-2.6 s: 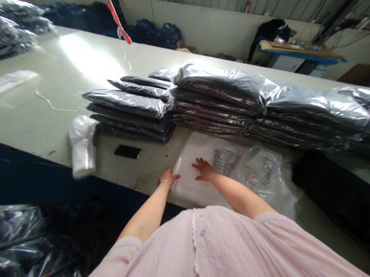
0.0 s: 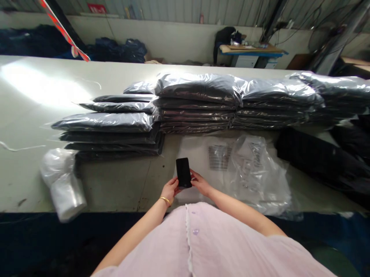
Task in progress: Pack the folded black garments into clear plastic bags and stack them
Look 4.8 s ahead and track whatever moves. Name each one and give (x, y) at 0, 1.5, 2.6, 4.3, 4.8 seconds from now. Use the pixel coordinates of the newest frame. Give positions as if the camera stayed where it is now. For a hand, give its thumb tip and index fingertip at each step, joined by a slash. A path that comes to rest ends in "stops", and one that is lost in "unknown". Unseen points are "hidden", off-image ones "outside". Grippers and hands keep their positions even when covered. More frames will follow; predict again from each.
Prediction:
black smartphone: (183, 172) (204, 165) (203, 167) (168, 168) (163, 169)
left hand: (179, 180)/(179, 176) (200, 172)/(200, 169) (200, 173)/(200, 170) (166, 172)/(165, 170) (159, 173)/(159, 171)
right hand: (191, 183)/(188, 170) (205, 178)/(205, 169) (214, 178)/(211, 170) (204, 179)/(203, 172) (202, 181)/(201, 174)

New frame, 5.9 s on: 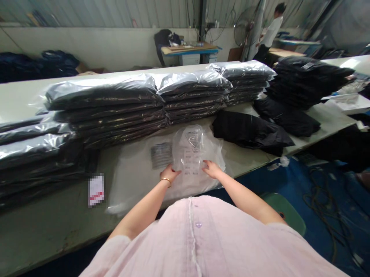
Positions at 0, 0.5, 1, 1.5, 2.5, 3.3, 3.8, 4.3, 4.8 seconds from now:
clear plastic bag: (195, 152) (202, 146) (210, 149) (203, 151) (213, 139) hidden hidden hidden (211, 133)
folded black garment: (251, 131) (251, 131) (251, 131) (251, 131) (251, 131) (250, 129) (248, 125) (252, 128) (261, 123)
left hand: (180, 172)/(175, 167) (208, 165)/(207, 159) (193, 163)/(193, 161) (181, 164)/(176, 158) (212, 161)/(210, 151) unknown
right hand: (203, 168)/(203, 161) (198, 151)/(200, 148) (230, 150)/(229, 151) (226, 151)/(219, 150) (238, 135)/(230, 128) (229, 131)/(233, 125) (244, 140)/(236, 133) (261, 143)/(253, 140) (220, 131)/(221, 131)

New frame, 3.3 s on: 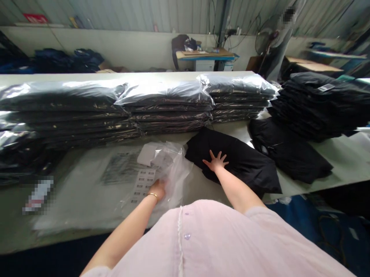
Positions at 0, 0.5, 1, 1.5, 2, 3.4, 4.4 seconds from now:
clear plastic bag: hidden hidden hidden (175, 160) (180, 161) (193, 158) (190, 163)
right hand: (203, 159)/(212, 151) (217, 174)/(213, 161) (235, 185)/(227, 178) (185, 160)/(190, 158) (202, 154)/(201, 156) (228, 146)/(225, 147) (228, 153)/(227, 152)

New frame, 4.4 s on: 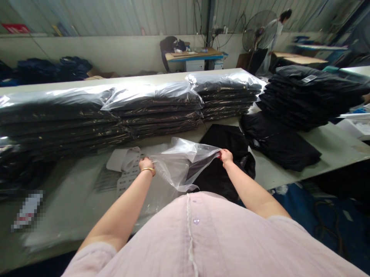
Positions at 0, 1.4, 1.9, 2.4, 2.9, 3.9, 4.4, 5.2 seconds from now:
clear plastic bag: (182, 163) (187, 166) (187, 159) (189, 166) (191, 132) (204, 135) (203, 138) (190, 128)
left hand: (149, 154)/(152, 154) (162, 162)/(162, 167) (159, 176)/(159, 181) (163, 192)/(159, 196) (168, 176)/(160, 169) (189, 169)/(181, 154) unknown
right hand: (220, 149)/(219, 149) (217, 138)/(215, 137) (218, 135)/(217, 135) (218, 136)/(215, 135) (220, 112)/(215, 106) (236, 142)/(232, 140) (241, 146)/(238, 146) (222, 132)/(227, 125)

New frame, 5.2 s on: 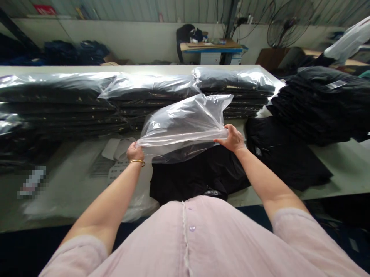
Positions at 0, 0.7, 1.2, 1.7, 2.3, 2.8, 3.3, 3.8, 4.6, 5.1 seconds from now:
clear plastic bag: (185, 127) (180, 116) (183, 108) (195, 117) (194, 134) (211, 144) (200, 143) (195, 143) (188, 146) (187, 146)
left hand: (140, 143)/(142, 144) (140, 150)/(139, 149) (145, 143)/(146, 143) (164, 145)/(163, 144) (169, 153)/(166, 156) (170, 154)/(166, 158) (162, 167)/(160, 164) (158, 165)/(157, 166) (149, 172)/(149, 173) (151, 173)/(150, 178)
right hand: (218, 136)/(226, 129) (228, 130)/(225, 128) (227, 127)/(230, 126) unknown

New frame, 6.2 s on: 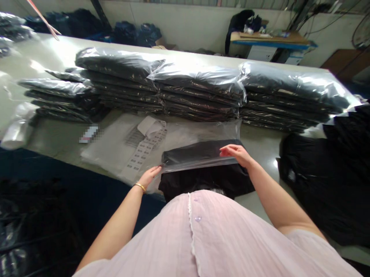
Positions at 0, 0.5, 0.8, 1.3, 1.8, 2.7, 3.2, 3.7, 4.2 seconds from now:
clear plastic bag: (202, 146) (205, 149) (207, 161) (207, 154) (210, 146) (209, 146) (213, 148) (212, 147) (206, 150)
folded black garment: (207, 169) (209, 169) (209, 171) (211, 164) (212, 160) (212, 151) (213, 151) (212, 150) (207, 152)
left hand: (163, 169)/(162, 167) (168, 164)/(168, 167) (167, 179)/(168, 184) (175, 174)/(174, 174) (177, 169)/(171, 165) (175, 173)/(172, 175) (176, 172)/(179, 172) (185, 172)/(184, 161) (186, 173)/(191, 159)

